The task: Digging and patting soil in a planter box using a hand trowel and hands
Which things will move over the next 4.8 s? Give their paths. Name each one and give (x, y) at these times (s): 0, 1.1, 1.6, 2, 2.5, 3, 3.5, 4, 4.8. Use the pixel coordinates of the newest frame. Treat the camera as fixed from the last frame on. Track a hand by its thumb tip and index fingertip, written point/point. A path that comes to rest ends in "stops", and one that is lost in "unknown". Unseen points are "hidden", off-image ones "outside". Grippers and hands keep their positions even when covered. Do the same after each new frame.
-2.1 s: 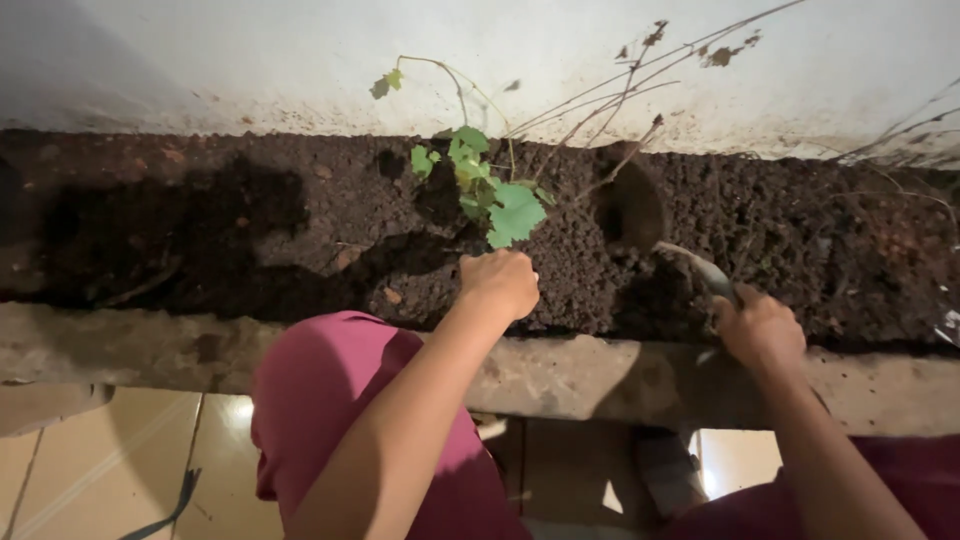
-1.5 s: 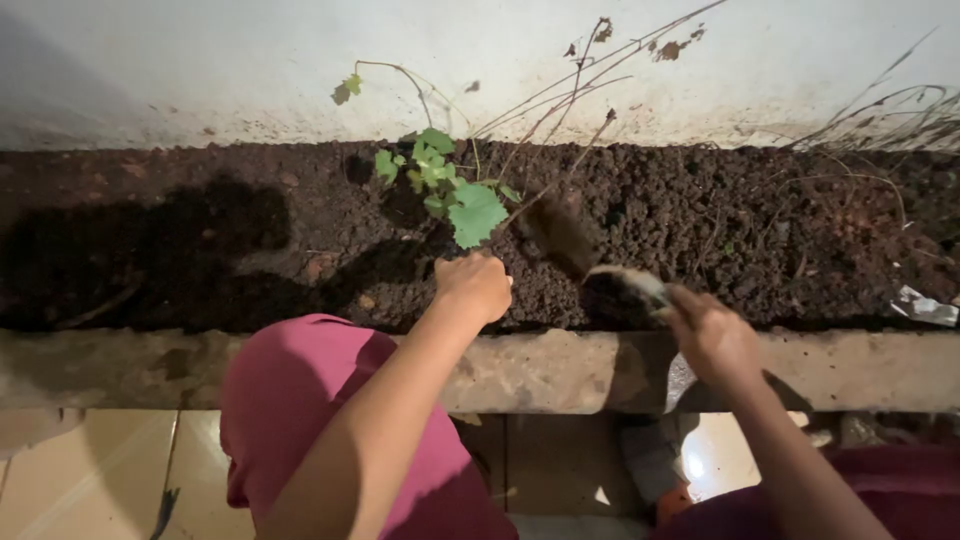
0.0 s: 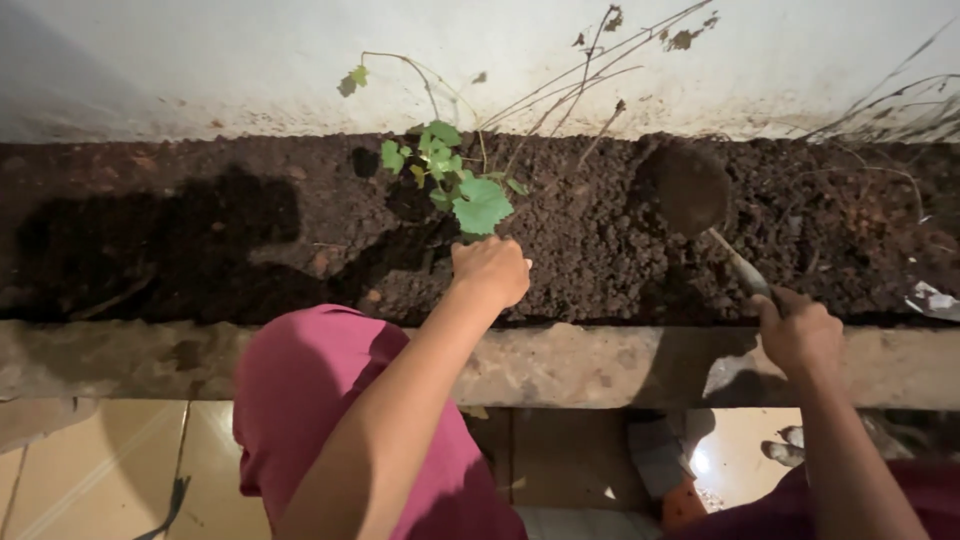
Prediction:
metal hand trowel: (711, 231) (741, 238) (702, 247) (709, 242) (723, 241) (636, 272) (711, 230) (621, 270) (630, 267)
left hand: (529, 261)/(510, 276) (487, 264)/(486, 272) (503, 273)/(503, 290) (498, 271)/(501, 288) (519, 290)/(517, 291) (522, 288)/(521, 290) (523, 286)/(522, 292) (522, 287)/(524, 295) (542, 287)/(526, 287)
right hand: (756, 295)/(772, 291) (799, 301)/(823, 300) (762, 305)/(775, 302) (773, 297)/(785, 293) (781, 302)/(806, 289) (730, 308)/(740, 276) (773, 284)/(796, 285) (709, 304)/(716, 280) (664, 318)/(678, 312)

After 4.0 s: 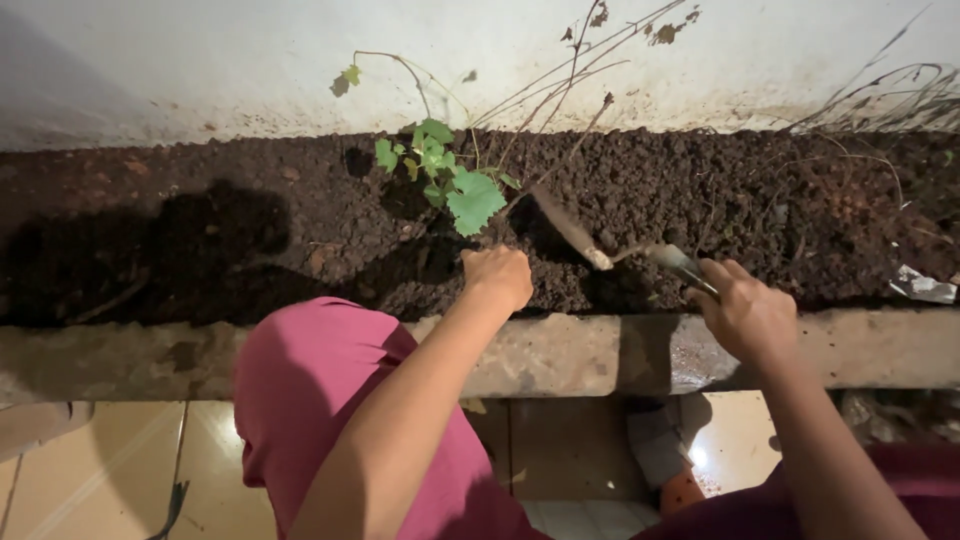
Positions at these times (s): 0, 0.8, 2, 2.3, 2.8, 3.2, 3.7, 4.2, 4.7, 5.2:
metal hand trowel: (607, 260) (616, 257) (582, 265) (583, 264) (583, 264) (584, 266) (582, 265) (580, 264) (602, 288) (455, 305)
left hand: (511, 278)/(513, 286) (530, 277)/(515, 279) (532, 285)/(519, 267) (537, 288)/(520, 273) (539, 289)/(522, 282) (537, 291)/(524, 284) (536, 296)/(523, 283) (545, 286)/(541, 264) (470, 291)/(460, 276) (337, 317)/(328, 294)
right hand: (693, 289)/(699, 266) (651, 305)/(665, 300) (611, 321)/(636, 313) (608, 320)/(637, 312) (607, 324)/(635, 306) (603, 327)/(630, 317) (606, 326)/(627, 320) (600, 295)/(594, 309) (649, 296)/(640, 309) (505, 322)/(533, 346)

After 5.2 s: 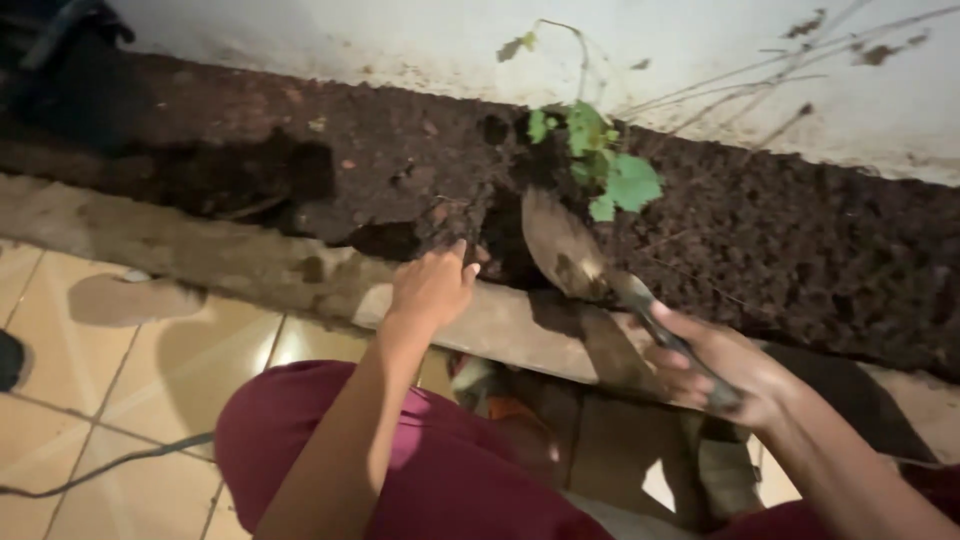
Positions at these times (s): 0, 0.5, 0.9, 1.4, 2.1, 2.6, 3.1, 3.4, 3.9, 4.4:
metal hand trowel: (597, 280) (546, 197) (447, 194) (448, 109) (456, 122) (434, 167) (514, 131) (481, 154) (436, 139) (484, 106)
left hand: (473, 267)/(462, 244) (367, 221)/(354, 206) (328, 188)/(318, 180) (300, 185)/(297, 184) (307, 196)/(304, 196) (324, 184)/(320, 185) (335, 189)/(330, 187) (335, 183)/(332, 181) (361, 161)/(361, 165) (367, 166)/(366, 171)
right hand: (649, 308)/(669, 339) (552, 236)/(568, 223) (466, 237)/(476, 215) (473, 164)/(490, 147) (499, 197)/(506, 172) (456, 230)/(471, 203) (536, 201)/(544, 171) (497, 218)/(513, 197) (514, 184)/(505, 157) (550, 152)/(518, 110)

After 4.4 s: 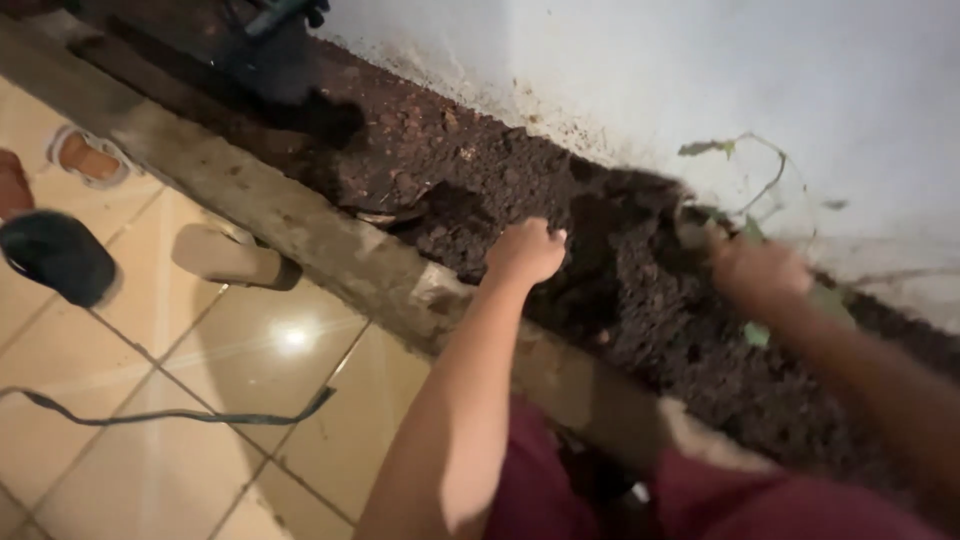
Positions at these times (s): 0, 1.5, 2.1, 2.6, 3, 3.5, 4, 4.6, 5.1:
metal hand trowel: (678, 202) (598, 227) (688, 251) (648, 252) (597, 248) (622, 204) (640, 219) (605, 255) (597, 227)
left hand: (564, 233)/(547, 231) (520, 213)/(504, 213) (531, 213)/(515, 212) (561, 202)/(547, 199) (543, 205)/(525, 203) (515, 210)/(499, 210) (526, 208)/(509, 209) (551, 204)/(534, 203) (555, 210)/(543, 207)
right hand: (740, 269)/(713, 217) (606, 279)/(614, 261) (689, 286)/(708, 301) (654, 272)/(669, 278) (607, 254)/(601, 274) (638, 283)/(645, 249) (643, 262)/(666, 278) (613, 268)/(615, 276) (618, 252)/(614, 254)

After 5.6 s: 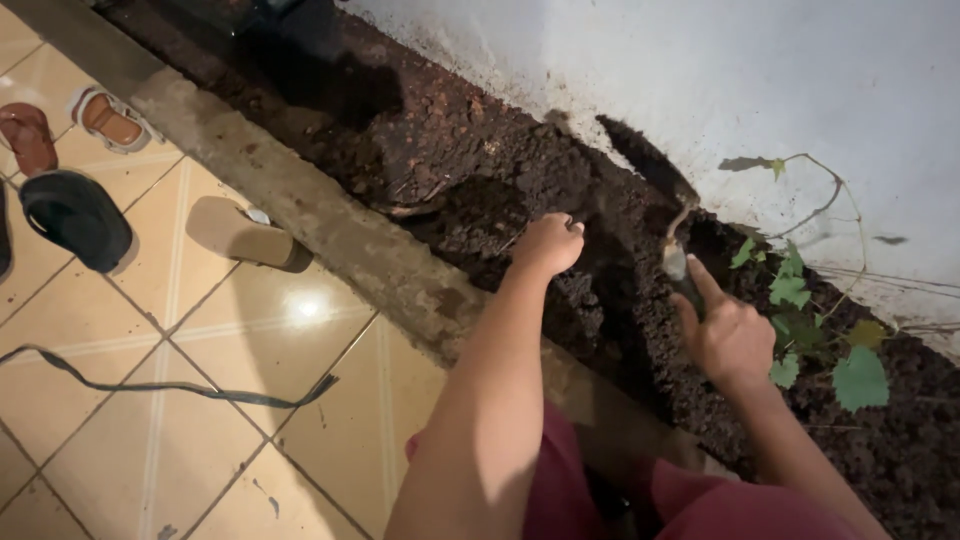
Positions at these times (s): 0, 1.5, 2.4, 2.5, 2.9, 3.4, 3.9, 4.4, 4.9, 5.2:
metal hand trowel: (684, 207) (678, 263) (724, 318) (708, 317) (655, 289) (649, 272) (667, 250) (727, 289) (673, 276) (744, 312)
left hand: (579, 226)/(569, 224) (578, 230)/(563, 225) (564, 231)/(551, 226) (568, 231)/(555, 226) (580, 229)/(568, 226) (572, 220)/(559, 216) (571, 221)/(558, 216) (574, 220)/(559, 215) (566, 221)/(553, 217) (560, 224)/(546, 220)
right hand: (675, 301)/(694, 265) (670, 326)/(693, 309) (739, 366)/(756, 376) (726, 355)/(736, 371) (658, 311)/(664, 319) (664, 268)/(648, 299) (668, 319)/(676, 296) (722, 345)/(730, 320) (678, 355)/(693, 319) (740, 387)/(734, 357)

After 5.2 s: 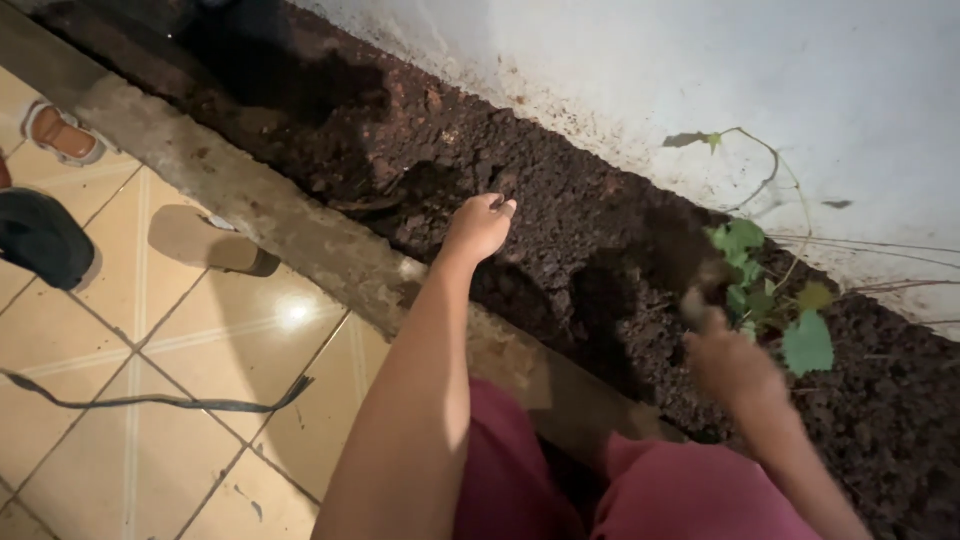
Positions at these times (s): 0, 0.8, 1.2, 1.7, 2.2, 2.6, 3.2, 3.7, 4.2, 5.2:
metal hand trowel: (699, 282) (616, 288) (590, 252) (572, 249) (638, 210) (639, 251) (593, 257) (603, 271) (594, 234) (609, 229)
left hand: (511, 206)/(500, 203) (516, 201)/(507, 196) (499, 199)/(490, 196) (507, 195)/(499, 190) (479, 192)/(475, 185) (481, 181)/(482, 178) (492, 168)/(492, 166) (495, 168)/(496, 167) (492, 181)/(492, 177) (509, 194)/(524, 185)
right hand: (697, 355)/(692, 327) (603, 319)/(612, 325) (596, 252)/(591, 264) (633, 271)/(624, 311) (665, 298)/(656, 256) (626, 303)/(646, 289) (607, 279)/(602, 284) (616, 262)/(614, 304) (620, 278)/(603, 271) (642, 281)/(628, 263)

